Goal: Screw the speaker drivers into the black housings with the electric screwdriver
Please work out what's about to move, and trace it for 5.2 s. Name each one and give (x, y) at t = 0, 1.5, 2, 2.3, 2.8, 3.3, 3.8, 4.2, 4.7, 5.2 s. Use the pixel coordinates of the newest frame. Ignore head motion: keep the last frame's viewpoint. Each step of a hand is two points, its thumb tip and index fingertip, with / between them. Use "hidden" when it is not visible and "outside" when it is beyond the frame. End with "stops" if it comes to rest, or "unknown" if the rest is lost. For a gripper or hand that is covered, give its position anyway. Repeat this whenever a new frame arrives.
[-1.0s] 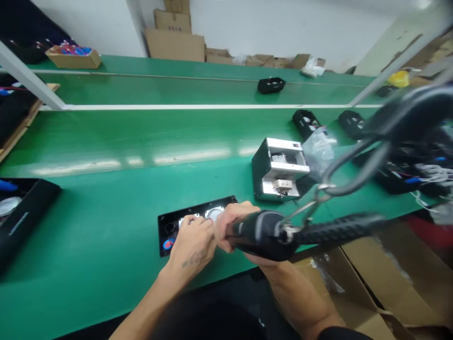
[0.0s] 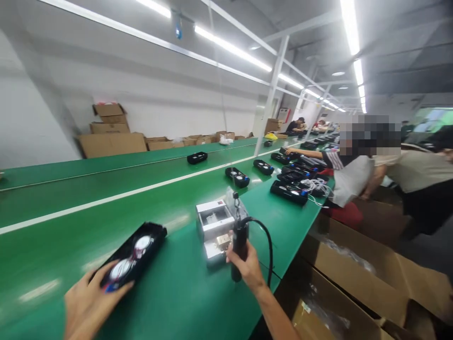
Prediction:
black electric screwdriver: (239, 249) (214, 247) stops
black speaker housing: (132, 258) (125, 233) stops
left hand: (125, 265)/(115, 256) outside outside unknown

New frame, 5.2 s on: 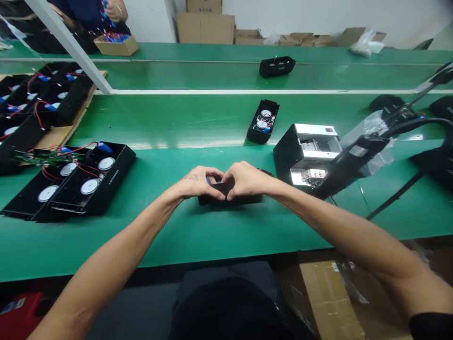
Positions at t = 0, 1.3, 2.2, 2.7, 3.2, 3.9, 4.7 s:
black electric screwdriver: (348, 166) (349, 166) outside (438, 183) (360, 183) (406, 181) (327, 181)
black speaker housing: (232, 188) (242, 194) (260, 194) (258, 193) (254, 192) (257, 193) (248, 193)
left hand: (224, 198)/(226, 182) (224, 214)/(230, 213) (228, 213)/(234, 211) (232, 213)/(238, 213) (229, 213)/(238, 212) (232, 212)/(236, 212) (238, 212)/(238, 214)
right hand: (228, 199)/(223, 191) (333, 169)/(360, 155) (385, 142)/(400, 141) (334, 188)/(356, 168) (290, 187)/(306, 172) (338, 181)/(354, 159) (258, 190)/(274, 173)

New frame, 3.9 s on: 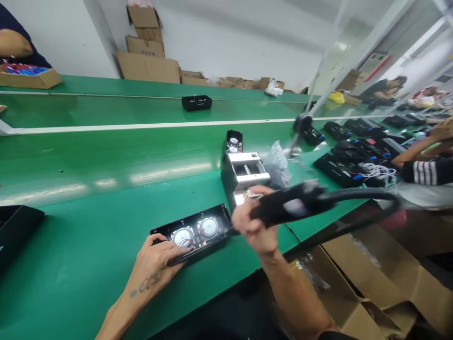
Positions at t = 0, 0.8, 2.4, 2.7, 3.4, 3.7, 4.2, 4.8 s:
black electric screwdriver: (282, 206) (236, 217) (259, 190) stops
black speaker housing: (193, 234) (181, 239) (120, 146) stops
black speaker housing: (16, 234) (16, 234) (16, 234) outside (47, 297) (149, 252) (128, 267) (165, 245)
left hand: (184, 254)/(189, 252) (190, 251)/(190, 254) (108, 211)/(89, 194) (39, 281)/(21, 268) (68, 274)/(77, 261) (85, 274)/(96, 264) (135, 269)/(135, 252) (166, 266)/(166, 259)
right hand: (245, 213)/(254, 191) (184, 238)/(194, 218) unknown

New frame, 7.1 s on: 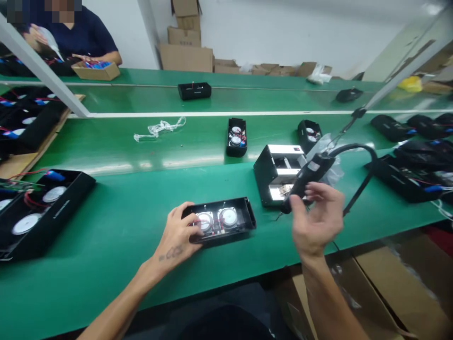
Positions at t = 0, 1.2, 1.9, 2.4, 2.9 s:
black electric screwdriver: (308, 180) (331, 196) hidden hidden (265, 217)
black speaker housing: (218, 220) (232, 220) (214, 218) (211, 217) (218, 219)
left hand: (200, 237)/(202, 236) (216, 237)/(219, 235) (218, 235)/(224, 228) (219, 232)/(226, 218) (215, 234)/(218, 230)
right hand: (283, 197)/(298, 180) (269, 205)/(283, 176) unknown

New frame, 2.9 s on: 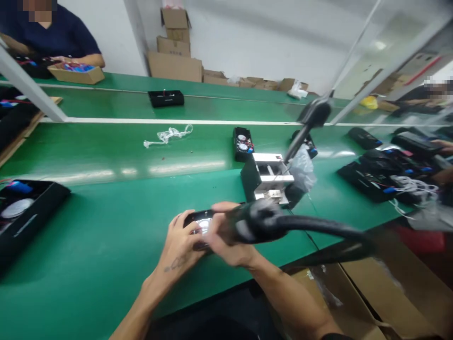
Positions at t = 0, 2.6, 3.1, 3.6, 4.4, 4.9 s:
black electric screwdriver: (249, 223) hidden hidden (296, 189) stops
black speaker housing: (207, 227) (183, 149) (193, 148) stops
black speaker housing: (21, 219) (21, 219) outside (182, 239) (216, 230) (221, 230)
left hand: (203, 242)/(207, 238) (201, 143)/(198, 139) (3, 251)/outside (215, 243)/(225, 221) (204, 261)/(198, 239) (205, 254)/(209, 249)

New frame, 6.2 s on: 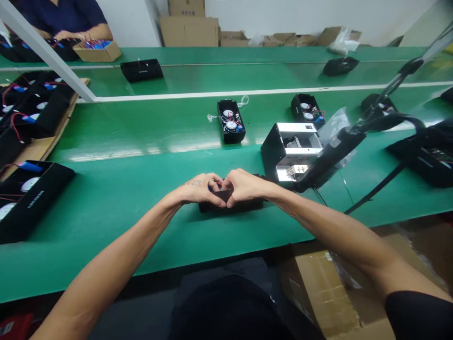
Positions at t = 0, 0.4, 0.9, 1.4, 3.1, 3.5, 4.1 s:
black electric screwdriver: (331, 159) (331, 159) (331, 159) (335, 171) hidden (377, 179) (404, 154)
black speaker housing: (232, 194) (238, 195) (236, 202) (235, 204) (237, 201) (238, 199) (241, 198)
left hand: (224, 206)/(220, 196) (224, 207)/(222, 193) (225, 218)/(231, 216) (224, 218)/(230, 217) (230, 215)/(235, 214) (231, 214)/(234, 211) (230, 215)/(231, 209)
right hand: (228, 208)/(229, 200) (229, 210)/(228, 204) (244, 217)/(237, 213) (308, 168)/(316, 166) unknown

